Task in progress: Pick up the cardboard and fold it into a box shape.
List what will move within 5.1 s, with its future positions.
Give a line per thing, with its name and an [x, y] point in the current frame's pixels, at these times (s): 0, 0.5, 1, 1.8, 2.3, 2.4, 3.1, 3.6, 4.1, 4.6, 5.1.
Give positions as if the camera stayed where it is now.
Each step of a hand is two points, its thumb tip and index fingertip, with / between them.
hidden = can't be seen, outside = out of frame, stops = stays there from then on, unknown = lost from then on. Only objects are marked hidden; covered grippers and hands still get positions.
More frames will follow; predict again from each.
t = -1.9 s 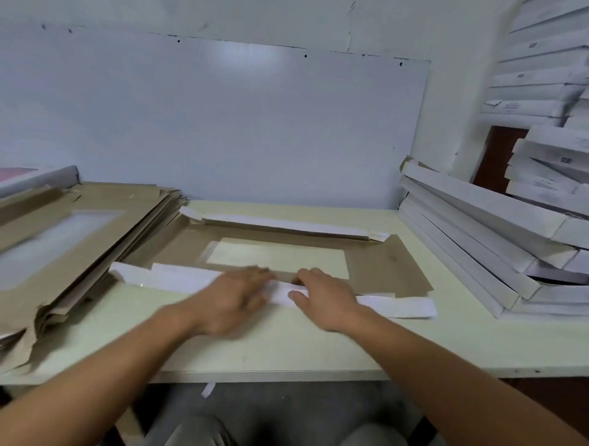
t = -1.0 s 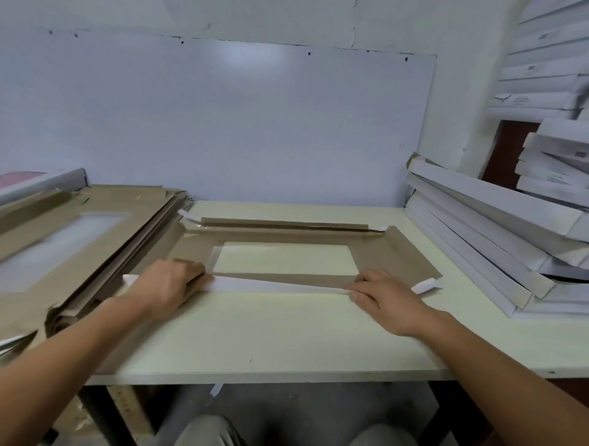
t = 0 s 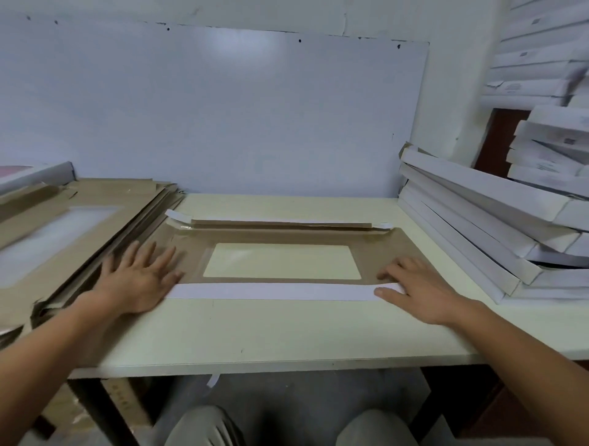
white and brown windowed cardboard box: [282, 261] [294, 246] [304, 242] [306, 240] [305, 238] [305, 239] [305, 240] [298, 257] [271, 248] [320, 247] [317, 249]
left hand: [178, 269]/[171, 244] [332, 383]/[335, 330] [300, 325]/[290, 320] [286, 317]/[288, 292] [272, 280]/[265, 289] [263, 276]/[266, 275] [286, 304]/[263, 291] [249, 307]/[263, 314] [193, 251]/[209, 221] [319, 369]/[296, 338] [276, 299]/[274, 293]
right hand: [378, 287]/[379, 282] [296, 299]/[301, 309] [335, 324]/[324, 302] [342, 312]/[347, 280] [344, 285]/[347, 296] [344, 274]/[347, 289] [327, 289]/[339, 269] [341, 283]/[315, 287] [361, 293]/[361, 290] [286, 265]/[279, 283] [355, 309]/[346, 305]

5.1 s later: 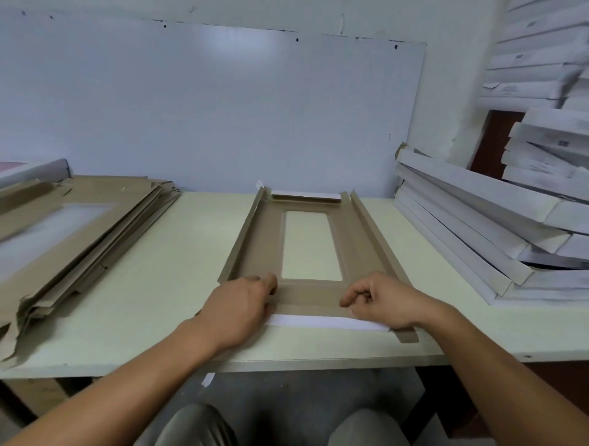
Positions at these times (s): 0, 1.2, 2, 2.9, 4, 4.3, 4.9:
white and brown windowed cardboard box: [310, 248] [309, 248] [308, 250] [306, 251] [317, 260] stops
left hand: [269, 298]/[267, 292] [265, 310]/[250, 314] [298, 313]/[295, 300] [195, 300]/[232, 279] [224, 327]/[239, 319] [225, 326]/[240, 319] [270, 309]/[263, 307]
right hand: [347, 309]/[339, 304] [337, 325]/[333, 308] [304, 309]/[297, 286] [298, 307]/[316, 317] [277, 335]/[284, 309] [281, 360]/[267, 343] [373, 297]/[386, 312]

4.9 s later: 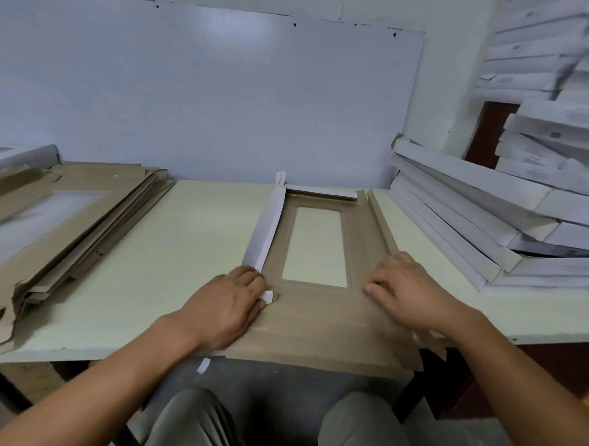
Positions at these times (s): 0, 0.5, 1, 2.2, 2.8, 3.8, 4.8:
white and brown windowed cardboard box: [316, 248] [316, 248] [317, 249] [302, 247] [304, 247] [304, 248] [291, 249]
left hand: [267, 295]/[260, 293] [271, 297]/[261, 301] [271, 294]/[252, 304] [272, 309]/[258, 317] [263, 312]/[272, 312] [266, 288]/[272, 272] [301, 313]/[318, 311]
right hand: [369, 283]/[380, 298] [383, 282]/[381, 298] [432, 353]/[389, 323] [378, 307]/[375, 299] [378, 296]/[392, 317] [358, 294]/[366, 297] [319, 317]/[336, 327]

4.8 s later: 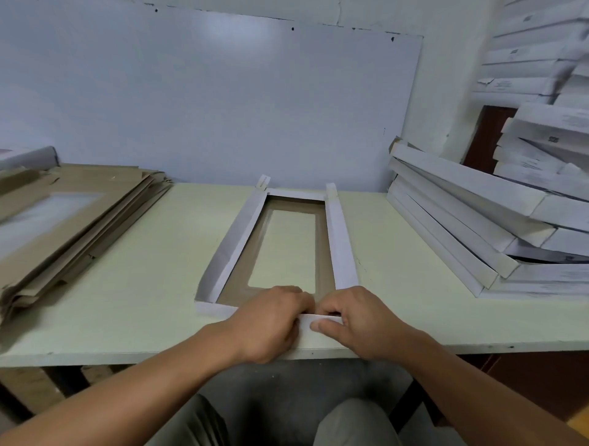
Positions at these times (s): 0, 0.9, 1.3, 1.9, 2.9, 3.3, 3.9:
white and brown windowed cardboard box: [283, 253] [281, 255] [283, 258] [317, 253] [322, 250] [322, 250] [326, 253]
left hand: [293, 318]/[310, 316] [212, 274]/[241, 258] [260, 354]/[301, 350] [255, 315]/[267, 301] [285, 312]/[277, 310] [282, 311]/[268, 312] [288, 327]/[302, 326]
right hand: [311, 322]/[327, 333] [283, 286]/[303, 290] [263, 259]/[267, 248] [300, 330]/[304, 314] [361, 300]/[385, 315] [403, 295]/[396, 307] [432, 333]/[418, 331]

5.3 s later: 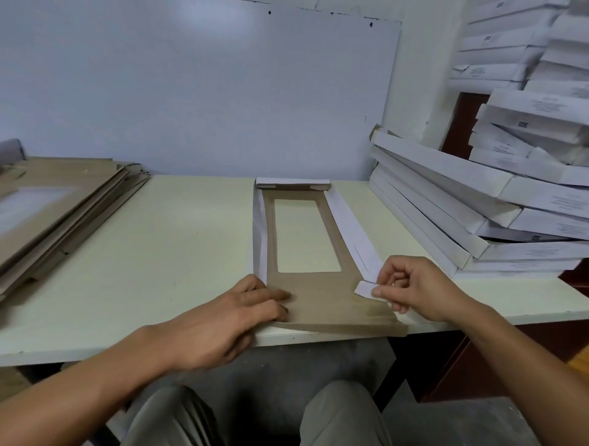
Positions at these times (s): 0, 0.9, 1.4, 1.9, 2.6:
left hand: [243, 324]/[283, 316] [282, 269]/[276, 279] [277, 267]/[273, 279] [290, 274]/[283, 270] [275, 284]/[262, 300]
right hand: [373, 293]/[380, 287] [369, 279]/[391, 295] [354, 273]/[351, 267] [331, 288]/[325, 281] [354, 279]/[358, 268]

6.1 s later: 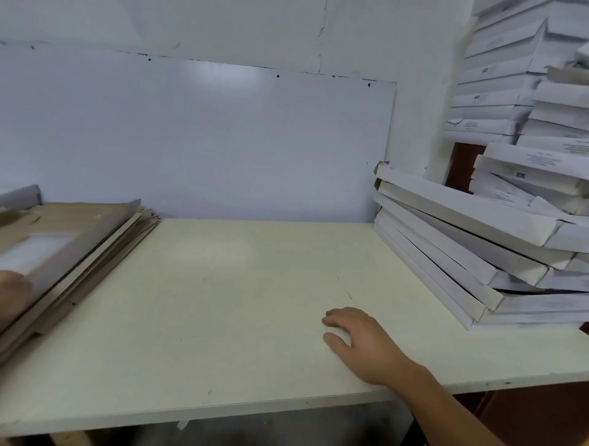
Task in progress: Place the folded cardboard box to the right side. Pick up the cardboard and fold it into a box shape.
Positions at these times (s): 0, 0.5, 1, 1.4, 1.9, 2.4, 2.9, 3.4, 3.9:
flat brown windowed cardboard sheet: hidden hidden [87, 230] [212, 281] [268, 294] [276, 296] [272, 300] [269, 307] [271, 309]

